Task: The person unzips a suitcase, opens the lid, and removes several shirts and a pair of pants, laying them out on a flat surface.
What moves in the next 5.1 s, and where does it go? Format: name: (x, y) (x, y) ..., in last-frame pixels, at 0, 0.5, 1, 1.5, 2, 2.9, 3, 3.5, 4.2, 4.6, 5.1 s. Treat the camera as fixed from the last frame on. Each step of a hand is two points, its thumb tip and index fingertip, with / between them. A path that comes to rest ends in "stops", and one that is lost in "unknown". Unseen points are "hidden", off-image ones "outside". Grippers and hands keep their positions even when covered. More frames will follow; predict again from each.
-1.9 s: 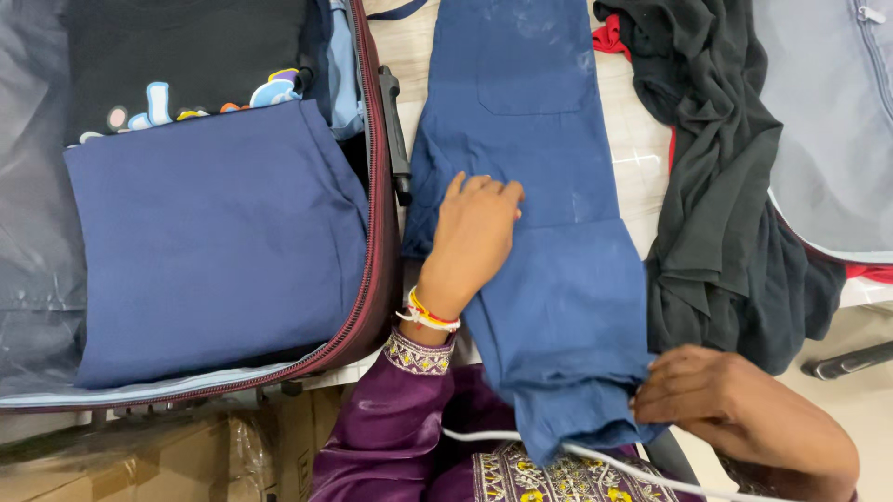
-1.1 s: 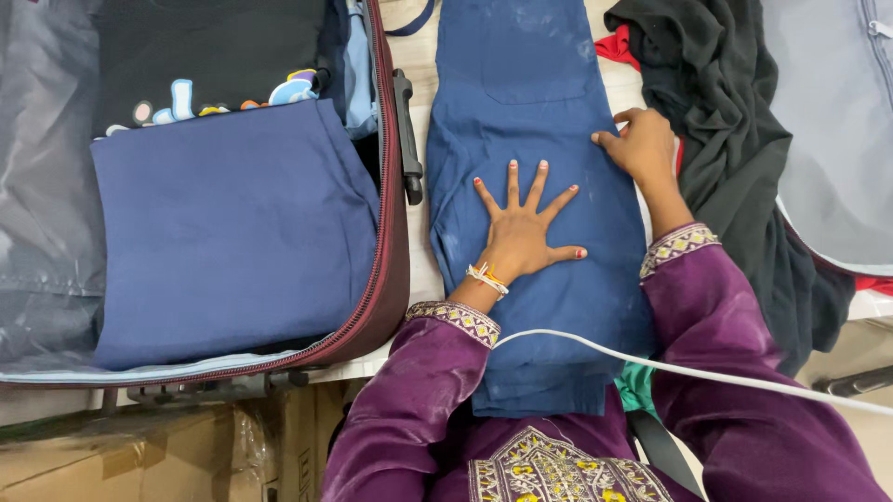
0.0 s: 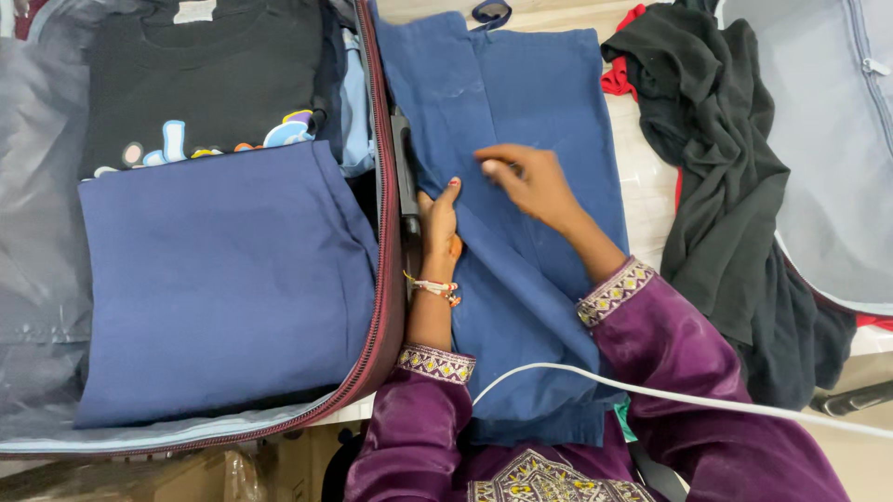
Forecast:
blue drawstring pants: (527, 234) (529, 243) (554, 246) (537, 248) (544, 249) (555, 252) (560, 245) (539, 260) (528, 271) (563, 253) (608, 235)
left hand: (449, 178)/(442, 170) (464, 207)/(426, 171) (544, 255)/(521, 194) (499, 349)/(510, 265) (538, 376)/(545, 339) (556, 249)/(510, 183) (555, 249)/(511, 189) (532, 302)/(486, 256) (539, 396)/(473, 327) (588, 406)/(572, 328) (633, 384)/(648, 308)
right hand: (490, 170)/(487, 147) (603, 190)/(608, 150) (577, 180)/(580, 155) (549, 175)/(562, 134) (562, 315)/(542, 289) (554, 193)/(571, 149) (559, 195)/(581, 151) (586, 169)/(614, 147) (464, 215)/(507, 150) (502, 196)/(533, 152) (597, 136)/(587, 117)

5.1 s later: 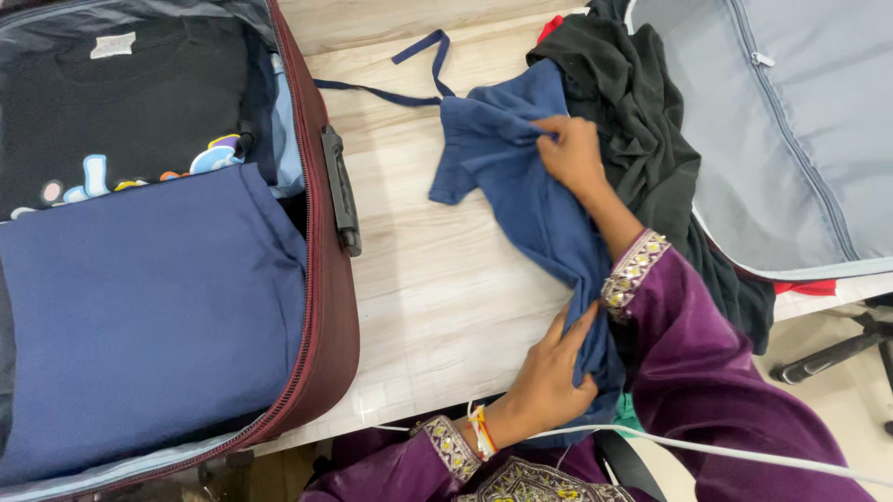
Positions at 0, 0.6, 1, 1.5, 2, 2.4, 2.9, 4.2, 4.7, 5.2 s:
blue drawstring pants: (558, 230) (642, 211) (646, 215) (690, 225) (705, 225) (664, 195) stops
black T-shirt with colorful lettering: (123, 114) (123, 114) (123, 114) (123, 114) (123, 114) (123, 114) (111, 103) (95, 84) (125, 102) (364, 134)
left hand: (587, 374)/(595, 297) (679, 287)/(652, 205) (670, 300)/(647, 223) (704, 411)/(686, 324) (673, 440)/(705, 386) (390, 372)/(377, 316) (51, 139)/(4, 114) (58, 90)/(84, 96) (59, 147)/outside (270, 248)/(169, 144)
right hand: (545, 137)/(534, 119) (621, 76)/(631, 41) (607, 131)/(614, 84) (705, 347)/(713, 279) (719, 351)/(721, 289) (545, 342)/(533, 282) (138, 77)/(145, 60) (183, 6)/(163, 69) (251, 79)/(230, 8) (434, 155)/(441, 84)

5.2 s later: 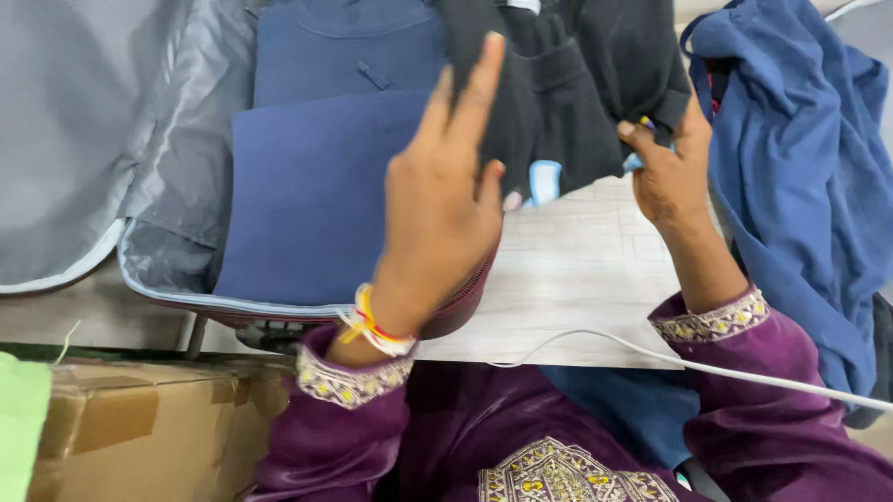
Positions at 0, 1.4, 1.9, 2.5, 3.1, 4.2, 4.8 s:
black T-shirt with colorful lettering: (565, 98) (617, 226) (625, 232) (627, 225) (636, 259) (627, 181) (604, 243)
left hand: (488, 173)/(485, 54) (570, 204)/(543, 172) (559, 208)/(534, 166) (579, 192)/(573, 184) (597, 321)/(584, 314) (606, 230)/(594, 188) (580, 297)/(572, 246)
right hand: (618, 131)/(648, 64) (690, 193)/(694, 172) (689, 211)/(707, 196) (692, 247)/(688, 200) (722, 315)/(723, 312) (665, 205)/(689, 171) (685, 146)/(727, 142)

